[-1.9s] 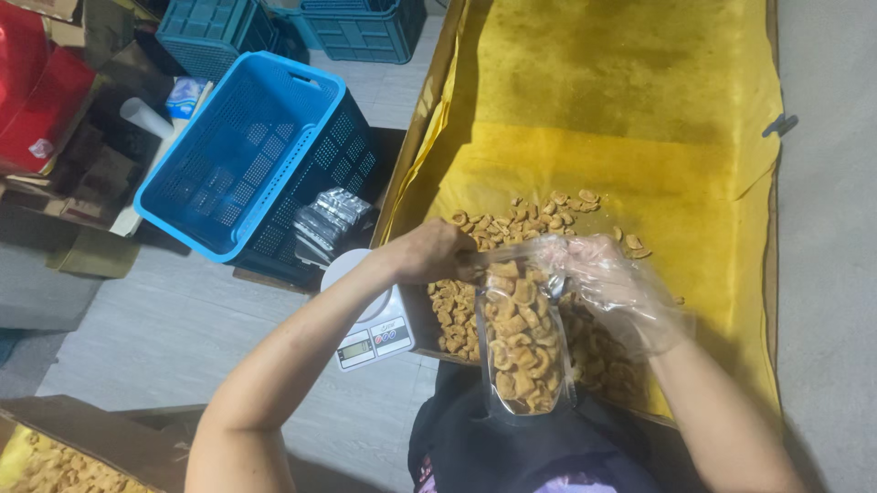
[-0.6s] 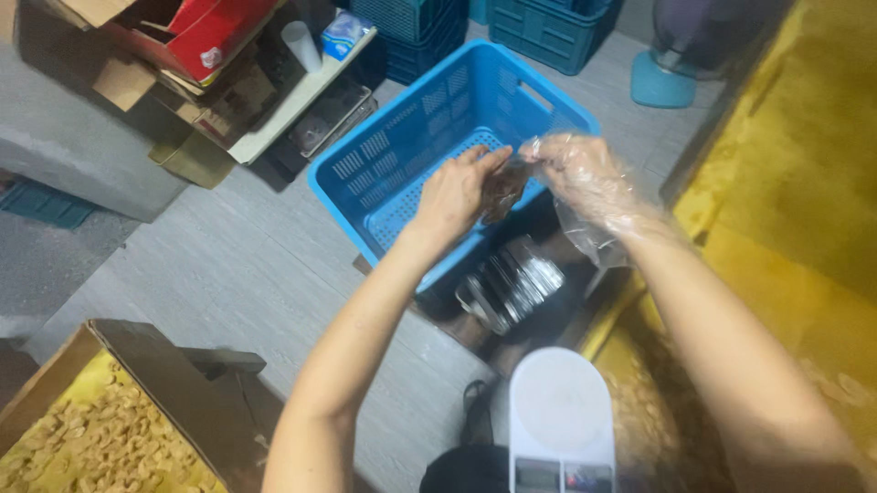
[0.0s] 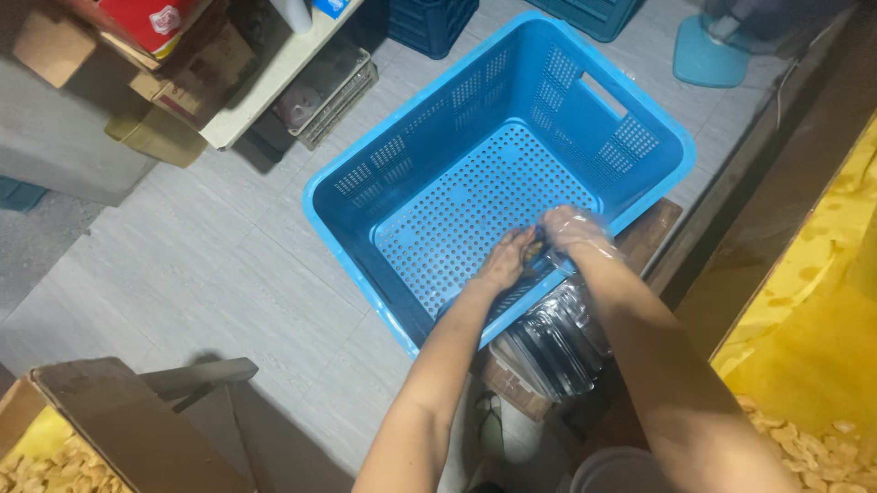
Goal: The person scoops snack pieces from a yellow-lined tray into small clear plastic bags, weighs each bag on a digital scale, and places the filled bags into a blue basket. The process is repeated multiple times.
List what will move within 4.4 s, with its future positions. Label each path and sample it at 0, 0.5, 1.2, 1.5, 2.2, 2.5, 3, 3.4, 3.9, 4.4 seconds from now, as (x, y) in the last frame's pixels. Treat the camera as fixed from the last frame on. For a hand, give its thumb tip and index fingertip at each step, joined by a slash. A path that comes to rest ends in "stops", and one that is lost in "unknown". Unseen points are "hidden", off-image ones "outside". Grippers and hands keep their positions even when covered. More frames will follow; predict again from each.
clear plastic snack pouch: (534, 255) (483, 298) (483, 298) (483, 298) hidden hidden hidden hidden hidden hidden
clear plastic snack pouch: hidden hidden hidden (540, 352) (828, 485) outside outside outside outside outside
left hand: (526, 258)/(532, 228) (523, 235)/(508, 214) (512, 350)/(506, 338) (517, 353)/(516, 357) outside outside outside outside (858, 491)/(821, 447) (812, 450)/(804, 441)
right hand: (549, 236)/(548, 229) (590, 207)/(578, 195) (567, 322)/(561, 309) (570, 345)/(565, 329) outside outside outside outside outside outside

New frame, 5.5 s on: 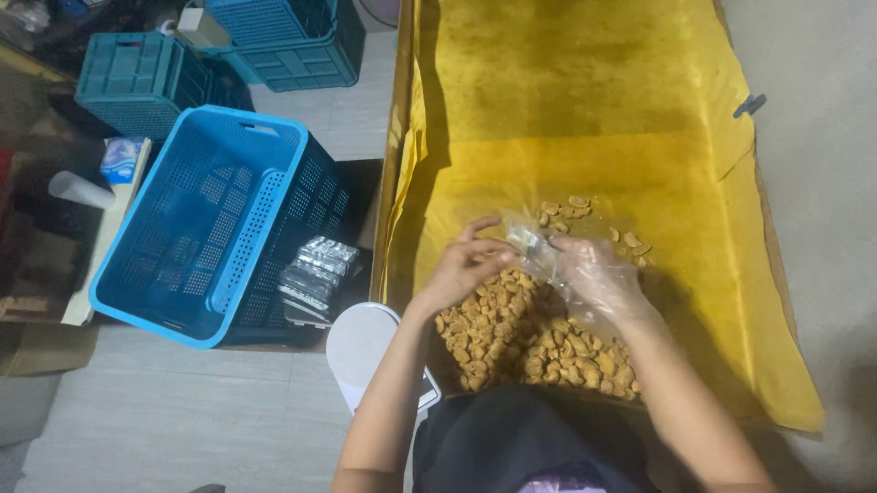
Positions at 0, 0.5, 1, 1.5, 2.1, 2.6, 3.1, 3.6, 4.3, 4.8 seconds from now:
clear plastic snack pouch: (532, 249) (425, 228) (408, 249) (436, 266) (533, 280) (574, 274) (554, 276) (485, 284) (496, 275) (562, 272)
handful of snack pieces: hidden hidden hidden hidden (584, 259) (608, 252) hidden hidden hidden hidden
left hand: (505, 263)/(511, 256) (412, 247)/(424, 208) (390, 269)/(395, 230) (422, 285)/(428, 244) (527, 298)/(524, 258) (588, 294)/(565, 249) (553, 286)/(556, 259) (477, 296)/(476, 257) (490, 293)/(486, 243) (560, 292)/(553, 242)
right hand: (544, 261)/(548, 250) (460, 222)/(462, 200) (477, 358)/(504, 330) (517, 350)/(513, 319) (600, 281)/(592, 227) (633, 233)/(643, 214) (653, 200)/(644, 187) (562, 328)/(540, 282) (555, 317)/(543, 295) (621, 237)/(619, 217)

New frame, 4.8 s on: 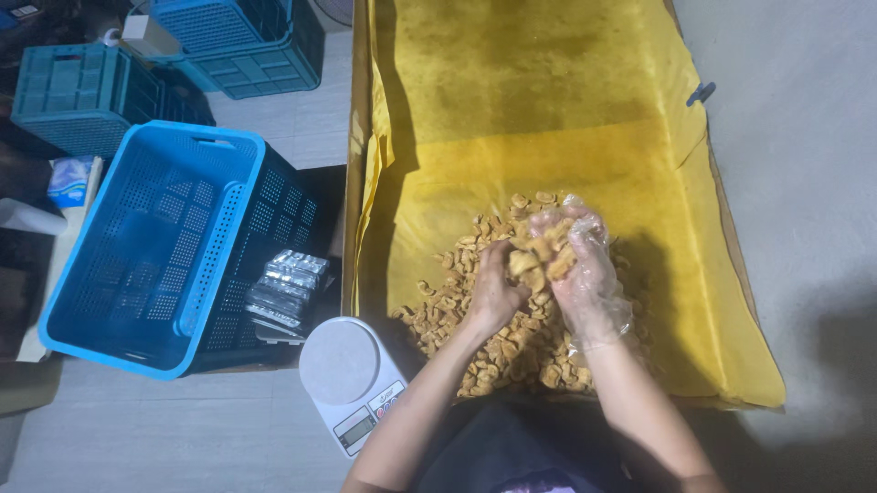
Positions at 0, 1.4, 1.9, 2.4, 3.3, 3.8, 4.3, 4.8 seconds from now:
clear plastic snack pouch: (522, 268) (467, 286) (499, 261) (508, 275) (408, 318) (296, 374) (268, 391) (267, 383)
left hand: (521, 288)/(512, 238) (445, 299)/(458, 264) (478, 282)/(483, 245) (496, 287)/(505, 254) (383, 330)/(392, 299) (255, 391)/(249, 358) (222, 403)/(213, 377) (257, 417)/(230, 373)
right hand: (572, 234)/(569, 213) (494, 228)/(511, 203) (563, 230)/(560, 218) (562, 220)/(564, 206) (510, 299)/(507, 287) (433, 296)/(434, 277) (435, 301)/(440, 282) (427, 305)/(432, 287)

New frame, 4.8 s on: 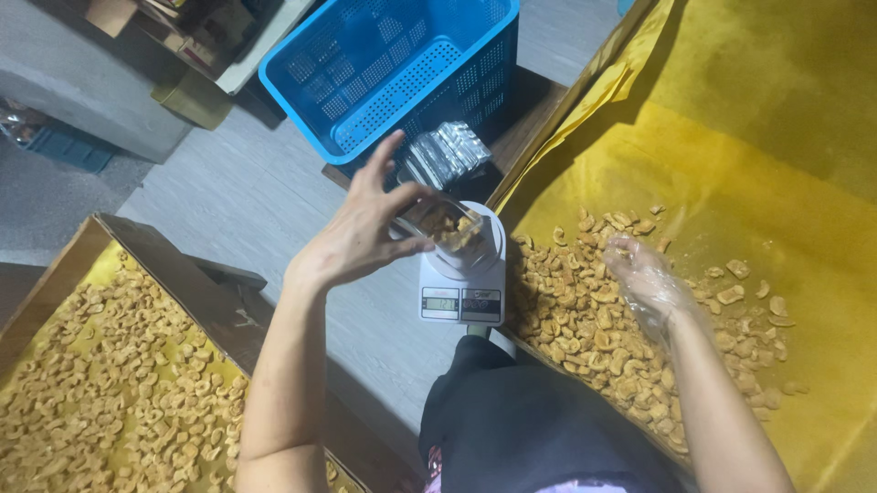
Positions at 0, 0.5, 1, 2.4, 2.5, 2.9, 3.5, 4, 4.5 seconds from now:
clear plastic snack pouch: (452, 230) (506, 164) (638, 231) (612, 345) (605, 340) (609, 338) (534, 264) outside (449, 98)
left hand: (429, 253)/(429, 201) (479, 121)/(463, 122) (675, 105)/(644, 153) (657, 268)/(644, 261) (662, 266)/(652, 252) (563, 252)/(553, 242) (530, 201)/(531, 215) (379, 4)/outside (448, 89)/(448, 67)
right hand: (601, 258)/(607, 245) (614, 254)/(610, 245) (773, 242)/(754, 188) (693, 276)/(671, 258) (694, 279)/(682, 258) (701, 273)/(674, 271) (564, 199)/(550, 194) outside (458, 68)/(456, 64)

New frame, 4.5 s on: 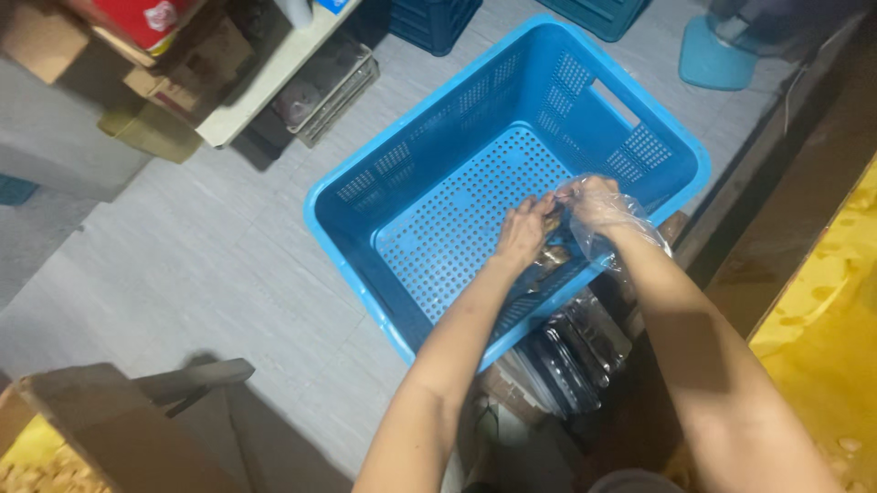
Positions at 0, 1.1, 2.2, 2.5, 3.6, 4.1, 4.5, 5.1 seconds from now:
clear plastic snack pouch: (551, 236) (531, 269) hidden hidden hidden hidden hidden hidden
clear plastic snack pouch: hidden hidden (641, 417) outside outside outside outside outside
left hand: (548, 222)/(550, 193) (552, 377)/(537, 343) (660, 448)/(651, 434) outside outside outside/(817, 464) (819, 487)/(793, 469) (829, 470)/(802, 472)
right hand: (568, 201)/(563, 193) (624, 258)/(619, 241) outside outside outside outside outside outside

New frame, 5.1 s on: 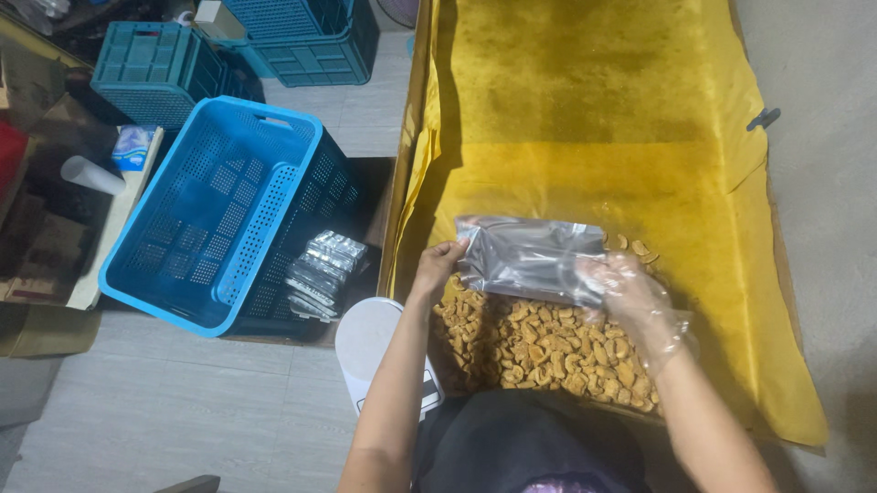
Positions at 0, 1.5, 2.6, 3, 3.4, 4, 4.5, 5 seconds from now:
clear plastic snack pouch: (530, 259) (457, 261) (537, 280) (575, 279) (574, 274) (531, 277) (520, 277) (542, 269)
left hand: (466, 242)/(468, 254) (434, 280)/(450, 242) (521, 298)/(532, 257) (582, 296)/(571, 259) (576, 288)/(563, 249) (521, 294)/(521, 255) (509, 293)/(508, 253) (532, 293)/(529, 245)
right hand: (576, 263)/(577, 272) (459, 369)/(445, 342) (611, 246)/(590, 244) (650, 240)/(627, 234) (652, 232)/(636, 226) (567, 343)/(571, 312) (565, 353)/(568, 324) (590, 316)/(595, 289)

